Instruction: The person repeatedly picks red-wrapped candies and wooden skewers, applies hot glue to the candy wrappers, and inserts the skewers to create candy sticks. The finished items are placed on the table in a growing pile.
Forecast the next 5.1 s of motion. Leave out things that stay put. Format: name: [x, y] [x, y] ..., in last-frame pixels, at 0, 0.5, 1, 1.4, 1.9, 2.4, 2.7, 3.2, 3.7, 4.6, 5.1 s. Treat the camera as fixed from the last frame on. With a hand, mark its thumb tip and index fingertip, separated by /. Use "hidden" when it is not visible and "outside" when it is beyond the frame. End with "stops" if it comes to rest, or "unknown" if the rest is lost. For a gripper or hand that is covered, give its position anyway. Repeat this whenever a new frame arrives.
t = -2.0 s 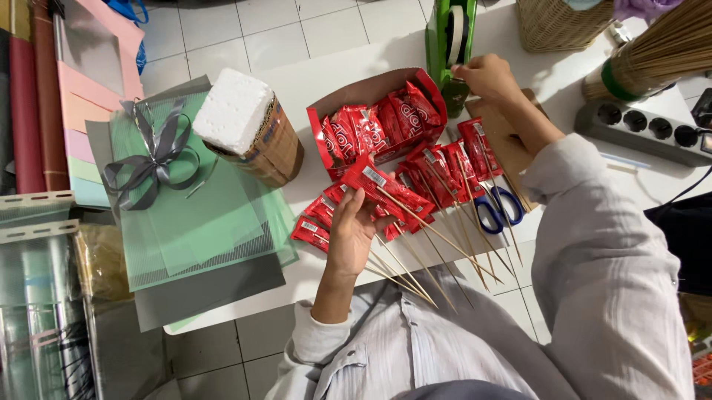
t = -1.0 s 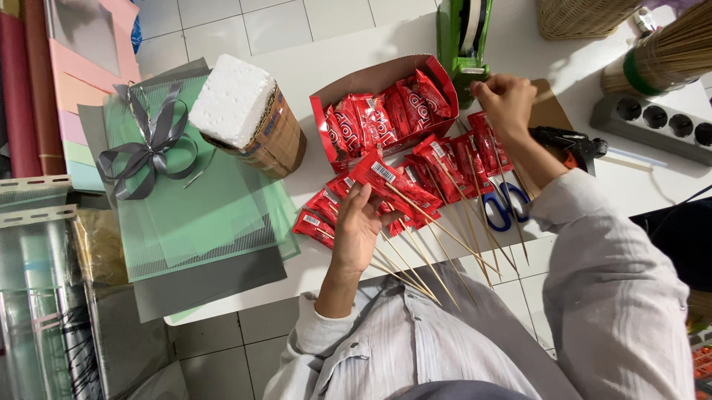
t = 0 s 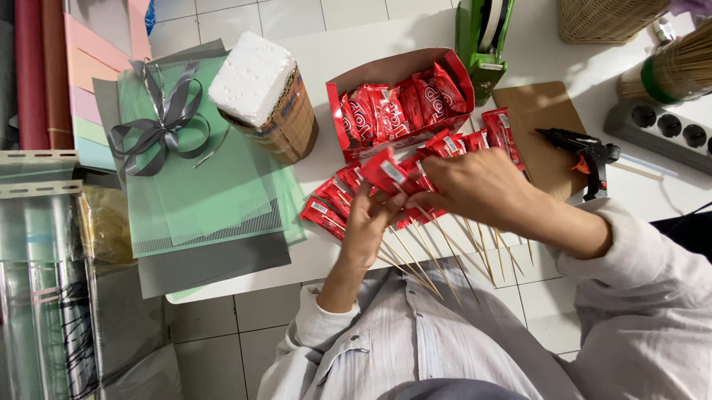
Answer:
red candy bar on a skewer: [403, 180] [323, 184] [344, 170] [341, 169] stops
red Top candy bar: hidden hidden hidden hidden hidden [375, 81] [448, 143] [507, 203] [531, 194] [525, 179] [531, 170]
black hot glue gun: [586, 150] [586, 150] [586, 150] [586, 150] [586, 150] [586, 150] [586, 150] [586, 150] [586, 150] [648, 145] [622, 239]
left hand: [402, 197]/[394, 175] [323, 187]/[302, 173] [288, 189]/[265, 169] [351, 148]/[349, 127] [353, 126]/[348, 122] [366, 116]/[363, 103] [409, 172]/[402, 177] [471, 197]/[477, 204] [515, 216]/[539, 176] [504, 150]/[523, 150] [509, 145]/[536, 144]
right hand: [415, 199]/[445, 188] [426, 236]/[424, 227] [420, 230]/[418, 224] [377, 249]/[371, 221] [449, 236]/[443, 220] [487, 214]/[481, 200] [513, 181]/[514, 159] [544, 198]/[539, 203] [554, 189]/[548, 194] [610, 182]/[637, 170] [575, 245]/[588, 239]

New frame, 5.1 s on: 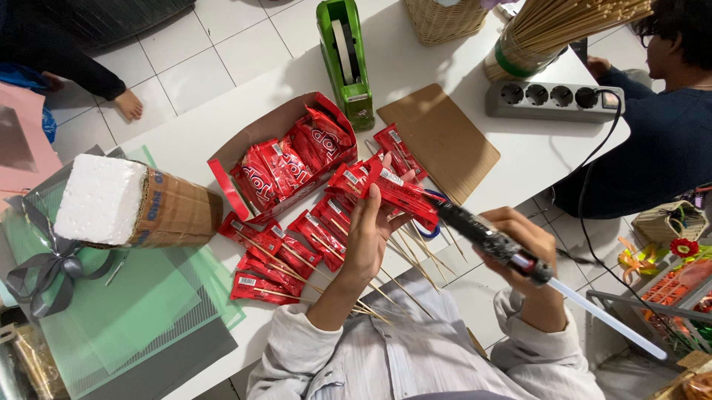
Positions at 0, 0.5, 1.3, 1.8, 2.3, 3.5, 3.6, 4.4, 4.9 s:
red Top candy bar: [403, 197] [405, 197] [375, 189] [362, 195] [375, 205] [385, 204] [384, 203] [333, 214] [313, 217]
black hot glue gun: [493, 241] [474, 243] [504, 221] [477, 142] [464, 146] stops
wooden skewer: hidden hidden hidden hidden hidden [554, 150] [556, 124] [380, 222] [367, 222]
left hand: [373, 182]/[401, 169] [372, 188]/[399, 171] [334, 182]/[356, 156] [320, 186]/[340, 163] [338, 200]/[350, 168] [348, 194]/[369, 170] [346, 191]/[368, 171] [288, 209]/[307, 184] [268, 215]/[288, 188]
right hand: [473, 248]/[482, 237] [462, 251]/[472, 247] [478, 235]/[488, 231] [462, 151]/[473, 169] [618, 35]/[640, 13] [578, 124]/[600, 120] [548, 137]/[549, 134] [407, 227]/[400, 226] [387, 224]/[383, 237]

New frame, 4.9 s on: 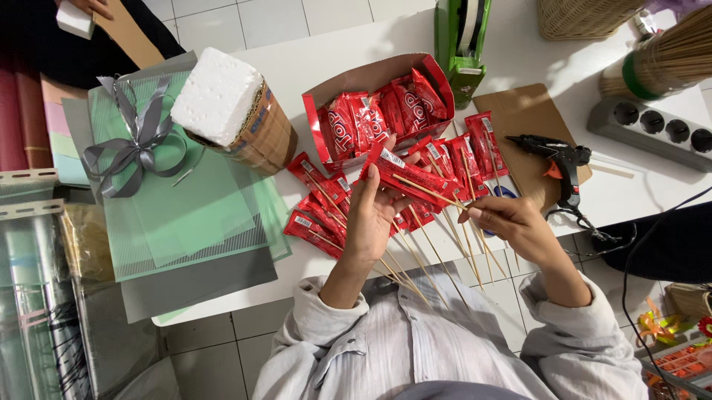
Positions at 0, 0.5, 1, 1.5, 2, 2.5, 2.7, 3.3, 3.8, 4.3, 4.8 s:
red Top candy bar: [412, 179] [380, 175] [367, 180] [372, 181] [388, 188] [391, 192] [389, 193] [387, 198] [385, 192] [373, 183] [375, 192]
wooden skewer: [451, 201] [439, 199] [427, 200] [432, 204] [436, 225] [450, 239] [443, 242] [436, 239] [434, 231] [428, 210] [439, 231]
left hand: [372, 163]/[392, 143] [341, 166]/[359, 139] [325, 176]/[338, 144] [327, 175]/[343, 146] [350, 177]/[372, 149] [372, 188]/[392, 173] [386, 199]/[390, 180] [359, 193]/[374, 154] [357, 178]/[381, 163] [338, 177]/[360, 147] [347, 183]/[366, 149]
right hand: [472, 209]/[463, 220] [488, 133]/[489, 126] [474, 46]/[471, 56] [467, 83]/[470, 90] [461, 148]/[446, 154] [402, 201]/[408, 180] [403, 192]/[421, 183] [470, 54]/[469, 62] [471, 81]/[474, 84] [474, 90]/[480, 98] [422, 218]/[380, 186]

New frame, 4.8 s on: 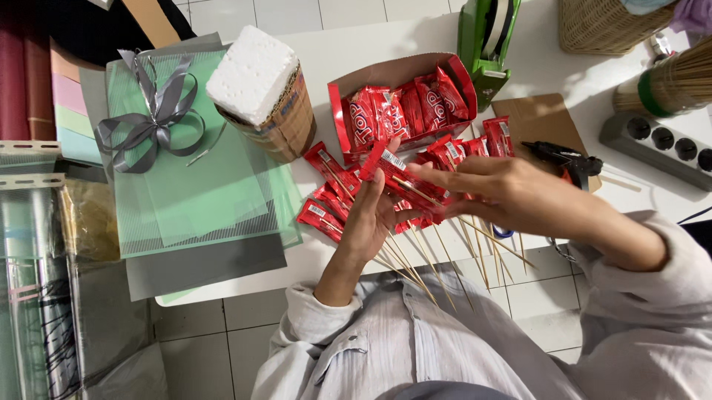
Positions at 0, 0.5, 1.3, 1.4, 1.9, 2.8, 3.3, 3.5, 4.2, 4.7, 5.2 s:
red Top candy bar: [406, 181] [404, 194] [411, 201] [448, 189] [502, 150] [496, 156] stops
red Top candy bar: hidden hidden hidden hidden hidden hidden hidden hidden [452, 181] [517, 236] [547, 249]
wooden skewer: [467, 223] [458, 237] [467, 224] [512, 228] [532, 197] [517, 206] stops
left hand: [378, 171]/[396, 140] [428, 214]/[429, 181] [413, 216]/[389, 171] [408, 212]/[383, 164] [390, 136]/[394, 125] [384, 138]/[373, 101] [390, 128]/[390, 121] [399, 144]/[390, 108] [466, 168]/[453, 149] [475, 238]/[483, 242] [491, 246]/[506, 247]
right hand: [452, 209]/[414, 175] [429, 211]/[455, 195] [499, 246]/[489, 236] [527, 247]/[517, 236] [541, 219]/[533, 216] [513, 228]/[514, 219] [531, 220]/[532, 214] [529, 215]/[528, 210] [487, 223]/[486, 200] [548, 237]/[542, 244] [587, 272]/[574, 255]

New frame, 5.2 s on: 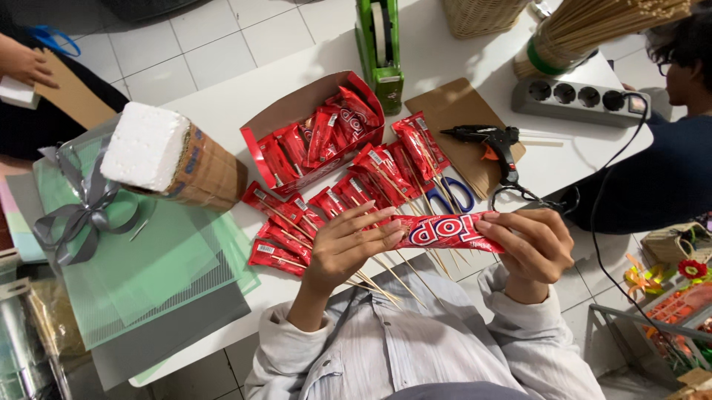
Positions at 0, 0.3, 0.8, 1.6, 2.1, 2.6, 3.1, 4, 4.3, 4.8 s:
red Top candy bar: [447, 231] [453, 222] [413, 224] [370, 193] [376, 194] [373, 193] [365, 189] [345, 201] [347, 207] [388, 212]
black hot glue gun: [493, 139] [493, 139] [495, 140] [559, 160] [463, 248] [463, 247] [474, 246] [495, 148] stops
left hand: [389, 244]/[406, 240] [414, 249]/[418, 215] [424, 236]/[427, 217] [373, 193]/[372, 167] [351, 187]/[387, 168] [346, 188]/[382, 170] [337, 180]/[359, 153] [309, 190]/[331, 165] [314, 198]/[330, 174] [361, 200]/[373, 180]
right hand: [490, 242]/[481, 228] [494, 213]/[483, 220] [500, 160]/[518, 156] [541, 181]/[550, 174] [459, 265]/[468, 240] [457, 260]/[471, 243] [468, 260]/[478, 244] [590, 106]/[593, 120] [632, 14]/[661, 4] outside

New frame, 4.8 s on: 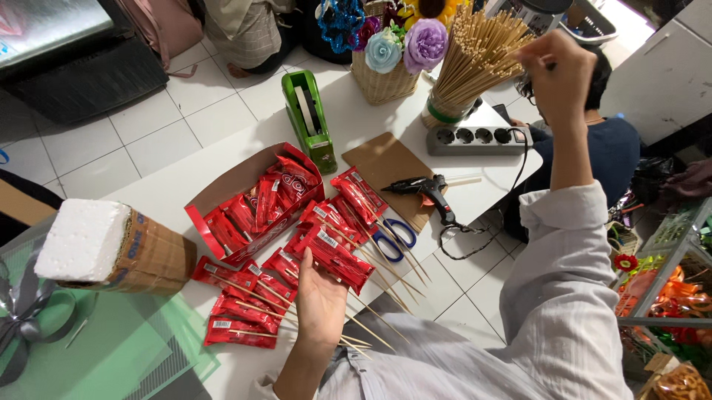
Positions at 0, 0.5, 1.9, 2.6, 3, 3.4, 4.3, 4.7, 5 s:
red Top candy bar: [334, 258] [343, 252] [267, 256] [246, 270] [246, 276] [249, 275] [291, 270] [302, 268] [280, 272]
wooden skewer: [497, 73] [509, 168] [334, 264] [313, 274] [313, 280] [315, 283] [345, 292] [365, 305] [336, 294]
left hand: [306, 250]/[317, 232] [320, 246]/[328, 232] [239, 265]/[251, 242] [212, 285]/[234, 254] [209, 294]/[223, 262] [212, 290]/[227, 263] [270, 272]/[284, 269] [292, 277]/[296, 270] [265, 276]/[269, 257]
right hand: [522, 47]/[521, 54] [561, 148]/[567, 140] [344, 267]/[337, 265] [318, 141]/[317, 140] [317, 131]/[315, 131] [323, 149]/[330, 154] [311, 273]/[312, 255] [308, 266]/[333, 252] [322, 149]/[331, 143]

